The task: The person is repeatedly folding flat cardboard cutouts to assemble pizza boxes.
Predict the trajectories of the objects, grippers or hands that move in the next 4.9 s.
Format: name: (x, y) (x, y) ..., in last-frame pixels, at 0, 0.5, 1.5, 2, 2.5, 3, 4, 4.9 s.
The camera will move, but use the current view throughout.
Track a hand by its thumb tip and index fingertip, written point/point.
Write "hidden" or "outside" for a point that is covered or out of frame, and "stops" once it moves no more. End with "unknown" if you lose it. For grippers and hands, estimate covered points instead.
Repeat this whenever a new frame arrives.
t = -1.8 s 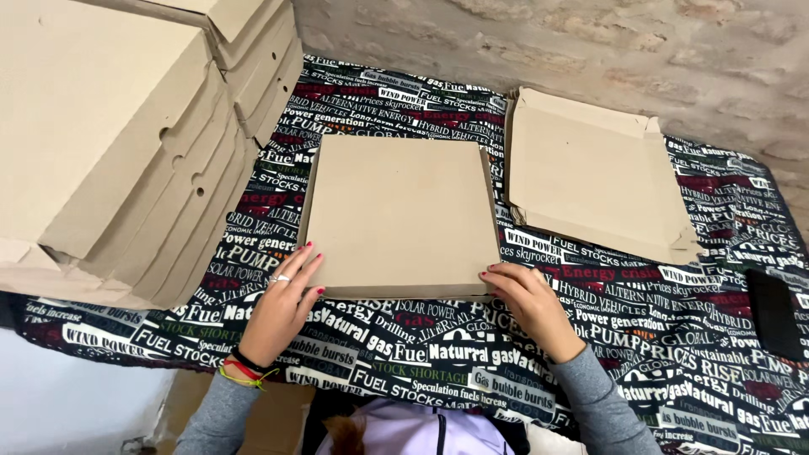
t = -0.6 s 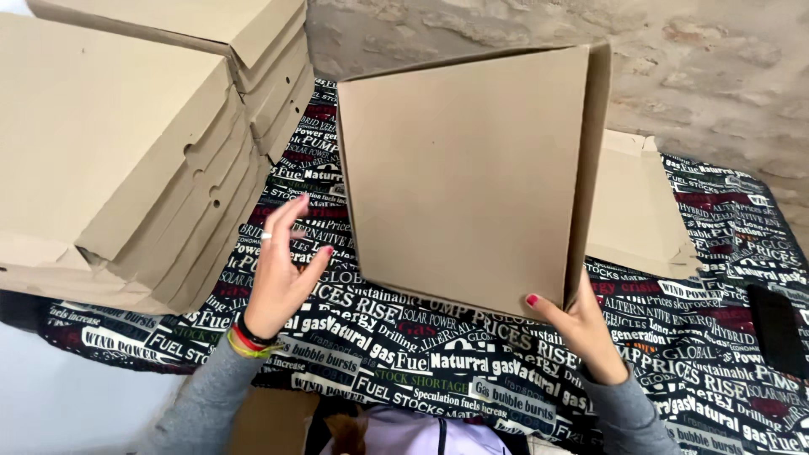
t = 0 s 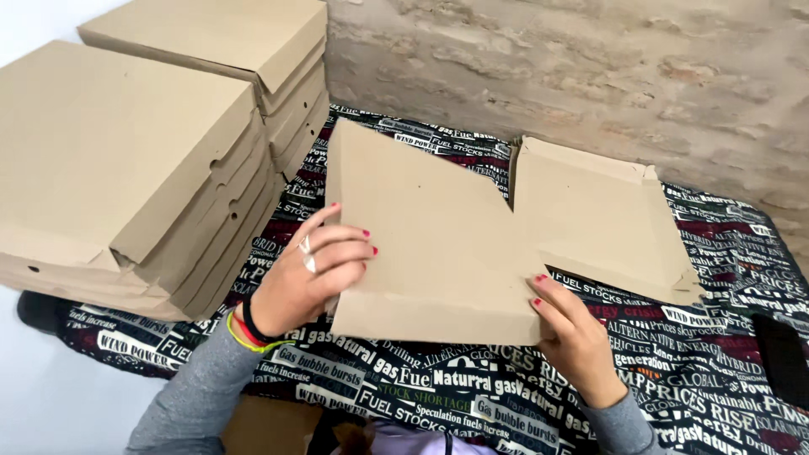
closed cardboard pizza box: (430, 240) (158, 144) (110, 129) (138, 132) stops
cardboard pizza box base: (597, 217) (597, 217) (597, 217) (597, 217) (578, 202) (462, 270) (407, 310) (400, 287)
left hand: (354, 266)/(363, 269) (91, 259)/(77, 261) (183, 222)/(159, 185) (371, 266)/(377, 249) (434, 280)/(440, 270) (409, 238)/(413, 227) (422, 260)/(427, 238) (371, 227)/(376, 212)
right hand: (560, 324)/(536, 298) (536, 334)/(565, 303) (527, 348)/(534, 307) (540, 274)/(544, 259) (548, 249)/(548, 248) (410, 361)/(407, 357) (497, 246)/(498, 235) (499, 265)/(504, 254)

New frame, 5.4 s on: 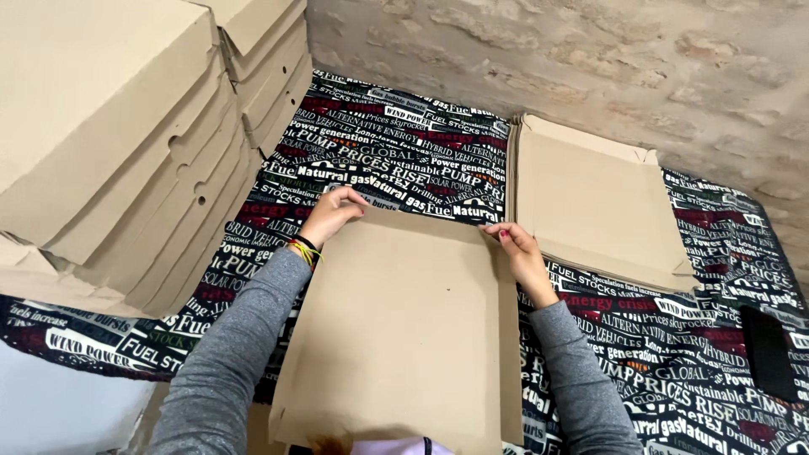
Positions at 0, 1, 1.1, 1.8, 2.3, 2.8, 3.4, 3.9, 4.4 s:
cardboard pizza box base: (404, 329) (427, 285) (429, 280) (421, 185) (436, 183) (446, 179) (454, 178) stops
left hand: (364, 214)/(369, 204) (378, 223)/(380, 209) (373, 219)/(373, 205) (349, 176)/(339, 171) (373, 190)/(356, 164) (388, 254)/(395, 185) (381, 249)/(378, 224) (379, 224)/(372, 218) (377, 219)/(370, 216)
right hand: (502, 231)/(485, 229) (544, 224)/(545, 210) (550, 220)/(556, 203) (510, 238)/(531, 215) (508, 237)/(541, 218) (524, 229)/(533, 209) (507, 235)/(512, 241) (505, 239)/(508, 245) (504, 240)/(506, 246)

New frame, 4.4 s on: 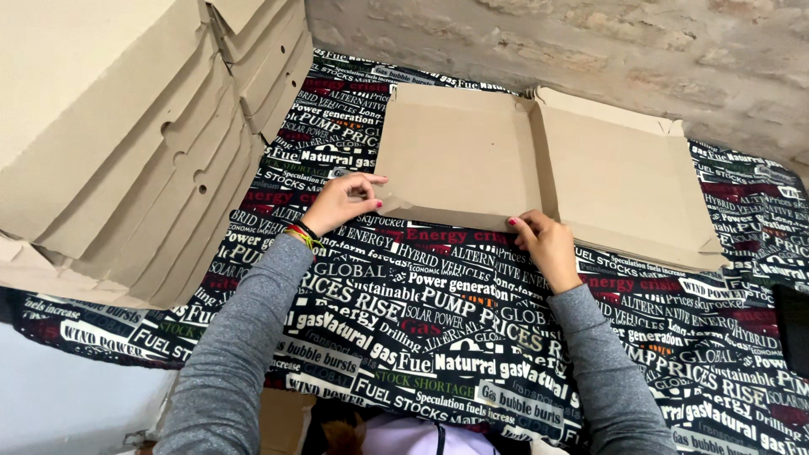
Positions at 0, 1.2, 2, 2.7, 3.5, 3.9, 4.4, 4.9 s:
cardboard pizza box base: (461, 154) (459, 146) (410, 126) (400, 118) stops
left hand: (380, 203)/(373, 200) (394, 226)/(397, 193) (343, 183)/(340, 165) (350, 183)/(349, 156) stops
right hand: (512, 221)/(514, 227) (509, 224)/(511, 208) (551, 231)/(553, 219) (549, 236)/(552, 222) (553, 239)/(549, 220) (554, 232)/(548, 218) (552, 232)/(550, 216) (563, 222)/(562, 217)

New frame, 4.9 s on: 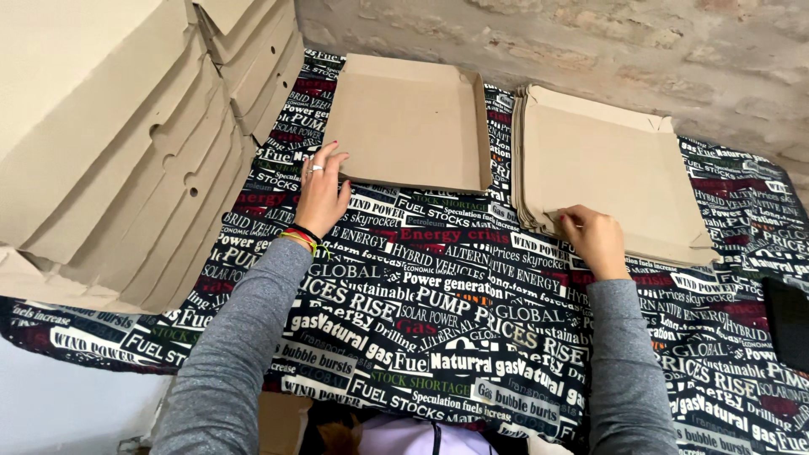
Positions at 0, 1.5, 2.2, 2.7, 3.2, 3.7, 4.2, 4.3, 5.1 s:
cardboard pizza box lid: (609, 173) (474, 298) (497, 262) (433, 280) (429, 305) (425, 314) (413, 318) (414, 319) (458, 275)
left hand: (348, 185)/(348, 156) (403, 222)/(409, 190) (386, 209)/(392, 191) (366, 182)/(361, 158) (378, 202)/(371, 177) (378, 197)/(377, 181) (376, 196)/(378, 182) (378, 196)/(378, 182) (370, 194)/(366, 174)
right hand: (560, 220)/(559, 215) (510, 309)/(512, 269) (578, 172)/(582, 159) (545, 272)/(543, 258) (555, 223)/(551, 209) (547, 221)/(534, 215) (541, 223)/(509, 209) (516, 241)/(511, 216) (573, 325)/(572, 301)

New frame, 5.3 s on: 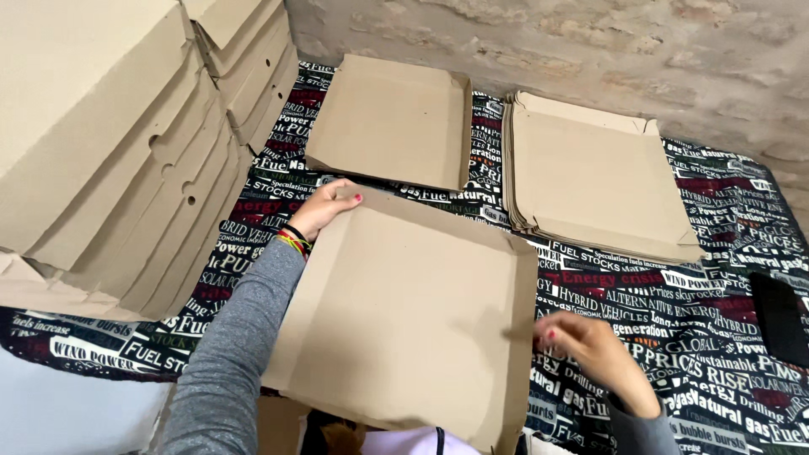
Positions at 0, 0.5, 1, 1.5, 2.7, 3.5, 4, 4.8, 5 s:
cardboard pizza box base: (391, 121) (391, 121) (391, 121) (391, 121) (391, 121) (391, 121) (391, 121) (357, 111) (387, 157)
cardboard pizza box lid: (407, 316) (414, 324) (406, 320) (429, 321) (404, 311) (405, 310) (405, 311) (518, 183) (600, 127)
left hand: (362, 198)/(361, 190) (364, 212)/(367, 200) (365, 210)/(365, 197) (350, 175)/(367, 188) (361, 203)/(363, 193) (361, 204)/(365, 195) (341, 165)/(363, 181) (363, 184)/(374, 177) (381, 221)/(388, 219)
right hand: (548, 333)/(534, 330) (540, 257)/(538, 252) (518, 256)/(515, 228) (536, 267)/(529, 258) (514, 231)/(506, 220) (508, 228)/(494, 217) (505, 253)/(501, 222) (607, 248)/(607, 229) (639, 241)/(662, 221)

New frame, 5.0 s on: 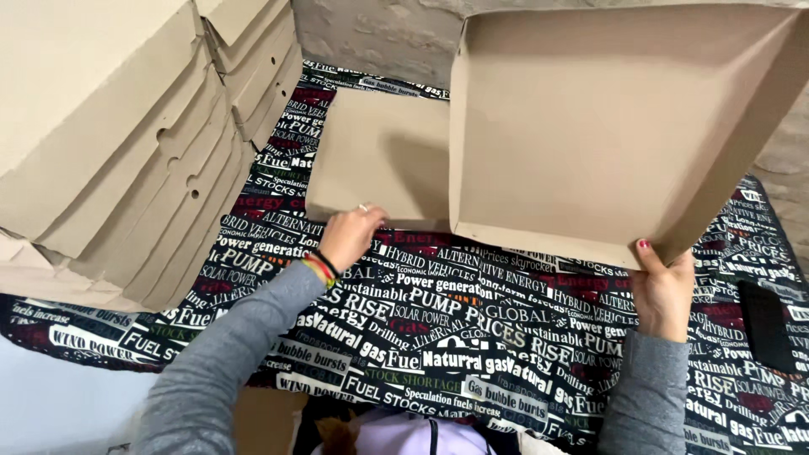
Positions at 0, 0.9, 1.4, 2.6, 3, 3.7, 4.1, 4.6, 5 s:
cardboard pizza box base: (389, 158) (405, 247) (410, 285) (425, 380) (425, 354) (425, 310) (396, 288) (393, 274) (394, 274)
cardboard pizza box lid: (600, 133) (562, 83) (437, 189) (414, 275) (419, 310) (424, 221) (414, 210) (416, 202) (415, 200)
left hand: (381, 221)/(388, 219) (340, 160)/(320, 139) (303, 135)/(334, 151) (326, 220)/(308, 193) (341, 368)/(323, 281) (375, 302)/(377, 272) (455, 301)/(474, 261) (480, 283)/(503, 250) (473, 264)/(505, 244)
right hand: (637, 246)/(659, 227) (637, 184)/(646, 177) (551, 219)/(550, 219) (535, 315)/(522, 287) (557, 387)/(531, 344) (497, 303)/(493, 264) (494, 297)/(499, 241) (491, 293)/(500, 284) (493, 292)/(500, 288)

